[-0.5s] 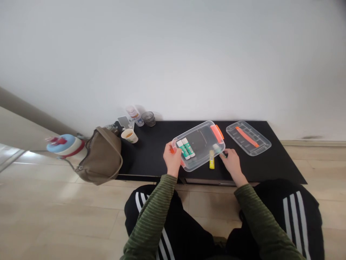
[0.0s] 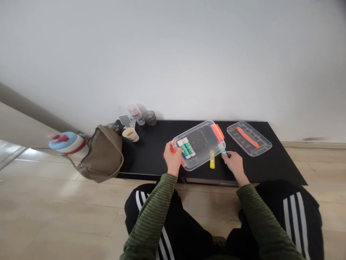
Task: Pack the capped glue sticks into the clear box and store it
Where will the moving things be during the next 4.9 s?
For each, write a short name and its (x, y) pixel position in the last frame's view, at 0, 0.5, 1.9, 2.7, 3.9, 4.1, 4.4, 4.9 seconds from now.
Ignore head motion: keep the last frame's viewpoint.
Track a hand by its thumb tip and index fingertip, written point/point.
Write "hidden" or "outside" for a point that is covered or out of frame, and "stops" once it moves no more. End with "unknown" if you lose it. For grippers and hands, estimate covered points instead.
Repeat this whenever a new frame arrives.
clear plastic box with orange latches: (198, 144) (199, 145) (201, 147) (201, 147) (212, 145) (213, 145) (214, 146) (213, 143)
green and white glue stick: (184, 149) (185, 150) (186, 150) (186, 150) (196, 149) stops
green and white glue stick: (189, 147) (189, 148) (190, 148) (190, 148) (203, 147) stops
green and white glue stick: (223, 151) (208, 140) (195, 145) (195, 145) (209, 146) stops
yellow glue stick: (212, 160) (212, 160) (212, 160) (211, 156) (214, 144) (214, 144) (214, 145) (216, 146)
left hand: (179, 150)/(177, 143) (181, 150)/(179, 142) (183, 151)/(181, 143) (183, 151)/(182, 143) (192, 143)/(192, 137) (192, 143)/(192, 137) (194, 144)/(194, 137) (193, 140)/(193, 135)
right hand: (224, 154)/(225, 154) (209, 145)/(209, 141) (225, 147)/(224, 143) (211, 160)/(213, 156) (215, 146)/(216, 145) (214, 148)/(215, 146) (215, 151)/(215, 152) (241, 145)/(238, 140)

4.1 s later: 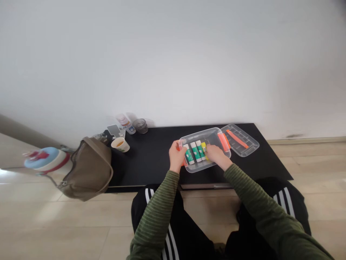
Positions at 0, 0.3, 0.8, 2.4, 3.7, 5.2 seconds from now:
clear plastic box with orange latches: (204, 149) (205, 150) (205, 147) (217, 153) stops
clear lid with orange handle: (239, 139) (239, 139) (240, 139) (233, 146) (215, 154) (215, 154)
green and white glue stick: (189, 155) (190, 154) (191, 153) (201, 158) stops
green and white glue stick: (196, 152) (195, 152) (195, 153) (207, 158) stops
green and white glue stick: (201, 151) (200, 151) (201, 151) (213, 157) stops
yellow glue stick: (205, 149) (204, 150) (206, 151) (219, 158) stops
left hand: (184, 149)/(184, 143) (186, 150)/(186, 143) (185, 145)/(185, 140) (196, 142)/(197, 142) (198, 149)/(195, 147) (198, 150)/(190, 143)
right hand: (207, 152)/(207, 150) (208, 155)/(207, 156) (230, 147)/(227, 143) (255, 131)/(253, 133) (234, 143)/(235, 141) (232, 146)/(233, 138)

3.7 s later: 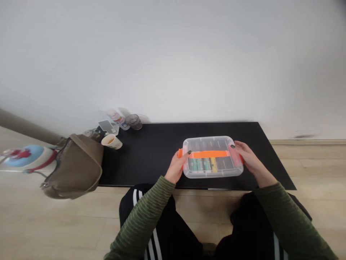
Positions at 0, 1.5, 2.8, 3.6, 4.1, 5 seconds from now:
clear plastic box with orange latches: (212, 160) (211, 155) (220, 178) (215, 180) outside (210, 237)
clear lid with orange handle: (212, 155) (211, 153) (215, 161) (209, 165) (226, 245) (205, 216)
yellow glue stick: (214, 165) (213, 164) (216, 164) (211, 164) (217, 215) hidden
white drawer: (219, 190) (219, 190) hidden (227, 218) stops
left hand: (190, 151)/(189, 149) (190, 153)/(183, 143) (192, 158)/(189, 153) (186, 165)/(183, 159) (184, 208)/(179, 190) (185, 202)/(184, 193)

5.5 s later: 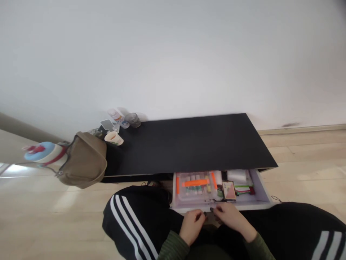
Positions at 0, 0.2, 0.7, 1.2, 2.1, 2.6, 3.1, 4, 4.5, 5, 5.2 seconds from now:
clear plastic box with orange latches: (196, 186) (196, 186) (196, 186) hidden hidden hidden hidden (197, 187) (212, 195) (224, 179) (213, 157)
clear lid with orange handle: (196, 183) (196, 183) (196, 183) hidden hidden hidden hidden (196, 184) (212, 193) (223, 176) (212, 154)
yellow glue stick: hidden hidden hidden hidden hidden hidden hidden hidden hidden (227, 181) (215, 163)
white drawer: (221, 198) (220, 196) (215, 180) (214, 174) (214, 174) (214, 174) (215, 175) (221, 200) (221, 205) (213, 183) (210, 174)
left hand: (205, 214)/(206, 222) (202, 207)/(205, 214) (199, 185)/(203, 190) (199, 179)/(202, 176) (188, 167)/(183, 150) (198, 178)/(194, 164) (197, 179)/(194, 164) (215, 224)/(217, 209) (218, 240)/(221, 235) unknown
right hand: (214, 207)/(215, 215) (212, 205)/(214, 217) (211, 184)/(211, 191) (208, 183)/(205, 175) (226, 165)/(220, 145) (211, 178)/(211, 179) (209, 179)/(213, 179) (211, 182)/(214, 185) (221, 190)/(228, 194) (246, 172)/(244, 169) (232, 154)/(232, 154)

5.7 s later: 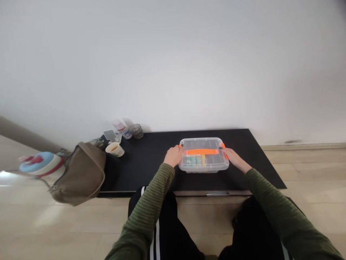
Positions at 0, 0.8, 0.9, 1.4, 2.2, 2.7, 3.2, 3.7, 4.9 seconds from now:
clear plastic box with orange latches: (203, 157) (203, 157) (204, 157) (189, 148) (181, 145) (182, 147) (170, 146) stops
clear lid with orange handle: (202, 152) (203, 154) (203, 154) (228, 138) (238, 140) stops
green and white glue stick: hidden hidden hidden (184, 153) (173, 150) (172, 156) (166, 153) stops
green and white glue stick: hidden hidden hidden (190, 151) (183, 148) (181, 149) (184, 142) (204, 171) (211, 152)
green and white glue stick: hidden hidden hidden (195, 149) (187, 145) (183, 145) (184, 135) (204, 162) (223, 142)
yellow glue stick: (203, 160) (205, 161) (207, 162) (200, 150) (193, 146) hidden hidden (185, 143) (185, 143)
pair of white glue caps: hidden hidden hidden hidden hidden hidden (179, 139) (198, 166) (204, 155)
left hand: (181, 146)/(181, 152) (177, 149)/(180, 152) (177, 149)/(180, 149) (164, 147)/(168, 146) (182, 159)/(179, 159) (187, 160)/(182, 162) (180, 156)/(176, 154) (200, 164)/(199, 160) (198, 157)/(199, 146)
right hand: (220, 149)/(219, 155) (217, 143)/(217, 137) (217, 145)/(215, 138) (248, 134)/(255, 125) (244, 150)/(238, 148) (182, 155)/(184, 152) (186, 146)/(183, 136) (205, 166)/(204, 163) (204, 161)/(202, 152)

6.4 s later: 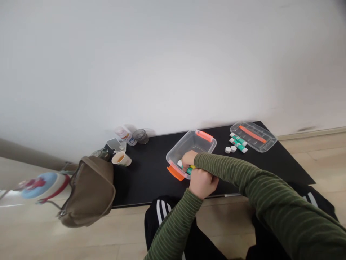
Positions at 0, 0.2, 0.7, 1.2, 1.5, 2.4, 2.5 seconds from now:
green and white glue stick: (187, 169) (189, 164) (221, 166) (228, 171) (236, 160) (237, 159) hidden
yellow glue stick: (192, 167) (187, 157) (218, 157) (222, 164) (233, 154) (236, 154) hidden
white glue cap: (181, 164) (185, 163) (215, 166) hidden hidden (223, 158) (226, 159)
yellow glue cap: hidden (185, 157) (215, 157) (220, 161) (221, 162) (227, 142) (227, 142)
left hand: (213, 176)/(211, 180) (213, 174)/(212, 177) (206, 162)/(208, 156) (218, 161)/(216, 163) (222, 163)/(216, 160) (221, 162)/(221, 153) (222, 161)/(223, 154)
right hand: (183, 171)/(185, 166) (190, 167)/(188, 162) (216, 165)/(214, 155) (227, 169)/(225, 164) (233, 163)/(235, 156) (237, 163)/(235, 156) (233, 157)/(230, 150)

